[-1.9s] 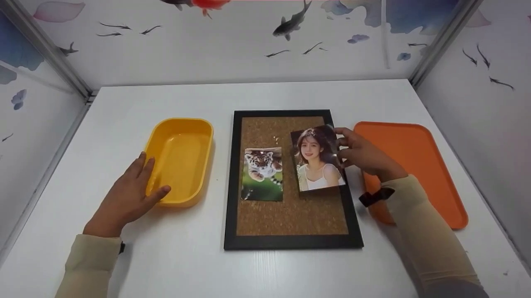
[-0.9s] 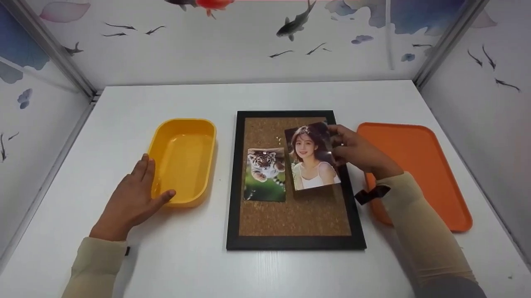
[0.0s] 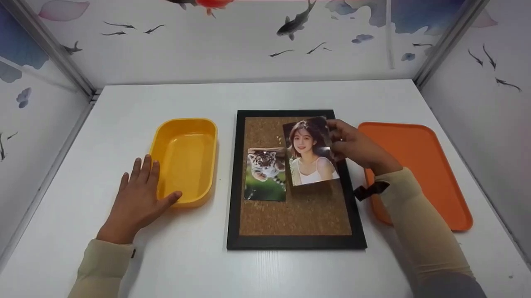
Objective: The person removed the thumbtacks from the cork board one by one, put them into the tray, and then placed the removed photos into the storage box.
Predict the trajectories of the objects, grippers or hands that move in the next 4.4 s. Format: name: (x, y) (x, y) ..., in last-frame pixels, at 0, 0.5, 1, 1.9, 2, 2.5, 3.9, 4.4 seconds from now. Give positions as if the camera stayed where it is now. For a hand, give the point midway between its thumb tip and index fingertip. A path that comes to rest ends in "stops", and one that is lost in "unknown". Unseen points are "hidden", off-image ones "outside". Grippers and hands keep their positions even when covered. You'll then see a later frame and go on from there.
photo of a woman: (311, 151) (304, 151) (300, 150) (291, 148) (289, 148) (284, 147) (271, 151) (265, 150)
right hand: (328, 135) (321, 133) (317, 132) (307, 130) (306, 129) (301, 129) (285, 133) (281, 132)

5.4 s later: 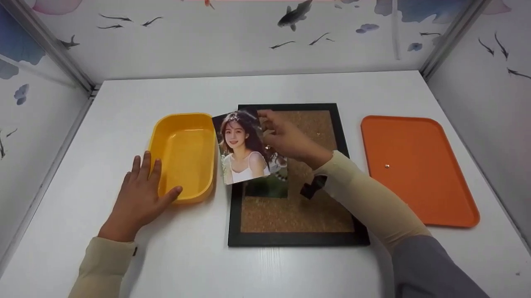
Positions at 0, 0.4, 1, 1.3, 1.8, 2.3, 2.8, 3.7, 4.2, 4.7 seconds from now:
photo of a woman: (241, 147) (229, 150) (215, 151) (211, 152) (207, 145) (200, 143) (199, 141) (186, 144) (182, 148) (179, 149)
right hand: (260, 127) (249, 129) (236, 132) (231, 133) (228, 127) (218, 125) (216, 124) (202, 127) (196, 131) (193, 132)

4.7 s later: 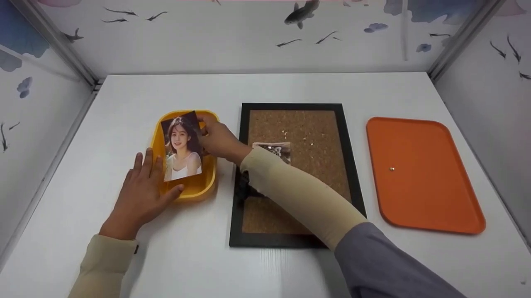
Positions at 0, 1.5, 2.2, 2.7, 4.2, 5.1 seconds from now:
photo of a woman: (182, 147) (178, 159) (178, 162) (181, 164) (184, 167) (184, 167)
right hand: (196, 130) (190, 142) (185, 148) (194, 149) (215, 142) (263, 140)

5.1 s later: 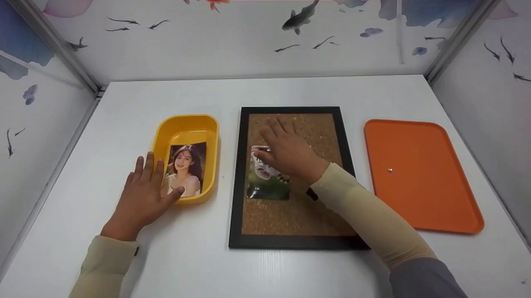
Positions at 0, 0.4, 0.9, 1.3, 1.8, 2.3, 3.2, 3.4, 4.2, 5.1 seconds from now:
right hand: (262, 143) (277, 149) (288, 148) (292, 149) (290, 152) (284, 150) (277, 148) (279, 146) (277, 147) (273, 154)

